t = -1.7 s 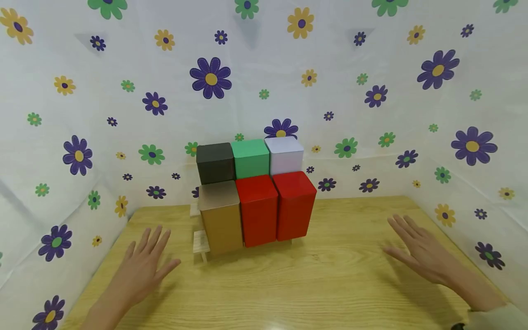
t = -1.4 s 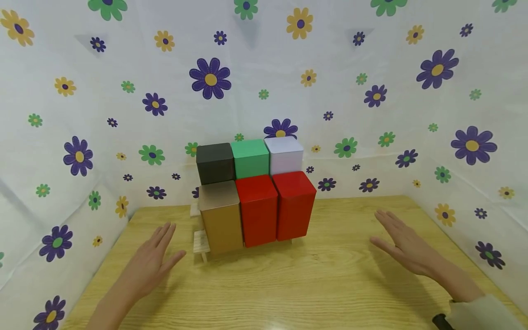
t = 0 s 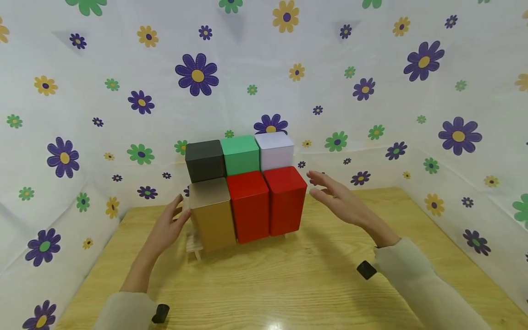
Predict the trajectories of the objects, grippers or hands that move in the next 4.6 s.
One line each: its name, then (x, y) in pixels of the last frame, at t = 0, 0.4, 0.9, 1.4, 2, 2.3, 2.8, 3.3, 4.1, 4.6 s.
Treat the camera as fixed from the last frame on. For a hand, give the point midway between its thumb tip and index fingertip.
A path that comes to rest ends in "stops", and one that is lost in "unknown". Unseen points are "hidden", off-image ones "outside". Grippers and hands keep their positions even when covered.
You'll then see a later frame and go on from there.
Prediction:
red box: (285, 201) (285, 201) (286, 201) (285, 201) (289, 203) (290, 204) (299, 205) (319, 205) (328, 199) (315, 195)
right hand: (310, 182) (300, 178) (296, 180) (294, 179) (299, 182) (299, 182) (309, 185) (331, 185) (339, 180) (326, 177)

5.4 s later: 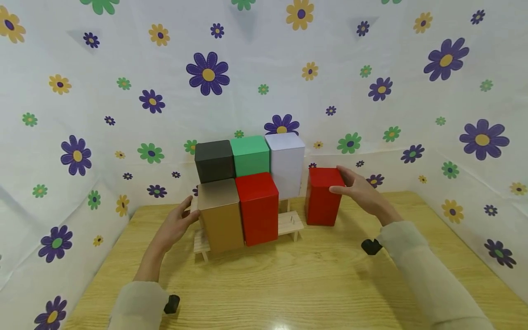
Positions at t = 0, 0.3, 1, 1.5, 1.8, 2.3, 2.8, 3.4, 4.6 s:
right hand: (333, 177) (334, 176) (339, 174) (345, 171) (338, 176) (318, 181) (299, 182) (283, 183) (270, 186)

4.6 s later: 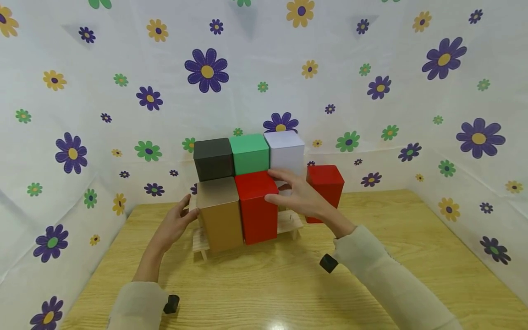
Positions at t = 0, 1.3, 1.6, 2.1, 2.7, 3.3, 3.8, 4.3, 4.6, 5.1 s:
red box: (257, 207) (266, 213) (266, 214) (274, 219) (311, 226) (352, 221) (379, 211) (378, 206) (374, 204) (364, 197)
right hand: (270, 185) (277, 192) (277, 193) (285, 197) (323, 202) (366, 197) (393, 187) (393, 180) (389, 179) (376, 175)

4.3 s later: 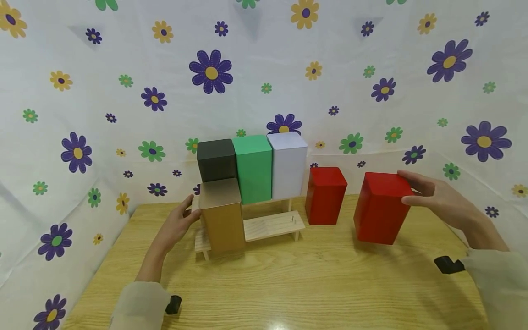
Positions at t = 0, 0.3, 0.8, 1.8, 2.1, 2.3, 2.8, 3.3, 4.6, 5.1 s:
red box: (382, 208) (378, 207) (367, 200) (358, 196) stops
right hand: (397, 183) (392, 182) (380, 177) (368, 178) (367, 177) (372, 172) (379, 165) (357, 174) (304, 194) (273, 196)

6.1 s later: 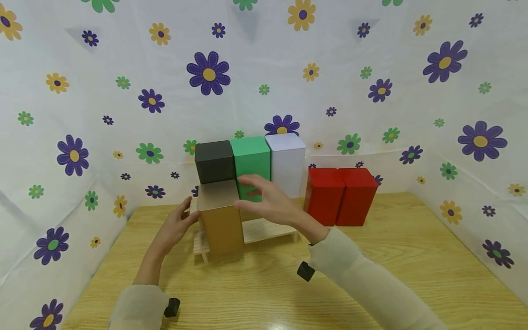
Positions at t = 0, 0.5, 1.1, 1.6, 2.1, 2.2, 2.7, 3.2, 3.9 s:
brown cardboard box: (221, 218) (221, 219) (220, 222) (219, 223) (227, 229) (231, 229) (247, 234) (269, 231) (288, 234)
right hand: (239, 191) (234, 193) (233, 198) (231, 203) (239, 205) (243, 205) (260, 208) (279, 205) (298, 206)

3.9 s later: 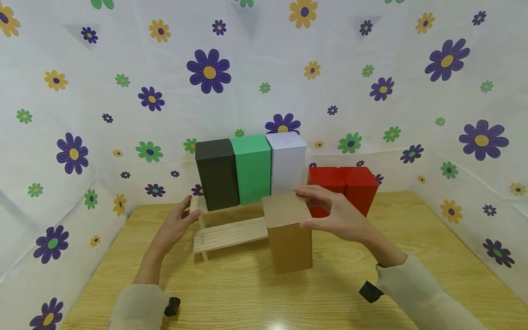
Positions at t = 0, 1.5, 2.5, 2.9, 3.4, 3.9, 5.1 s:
brown cardboard box: (289, 233) (347, 225) (367, 222) stops
right hand: (299, 206) (359, 200) (384, 202) (382, 200) (380, 198) (380, 197) (367, 182)

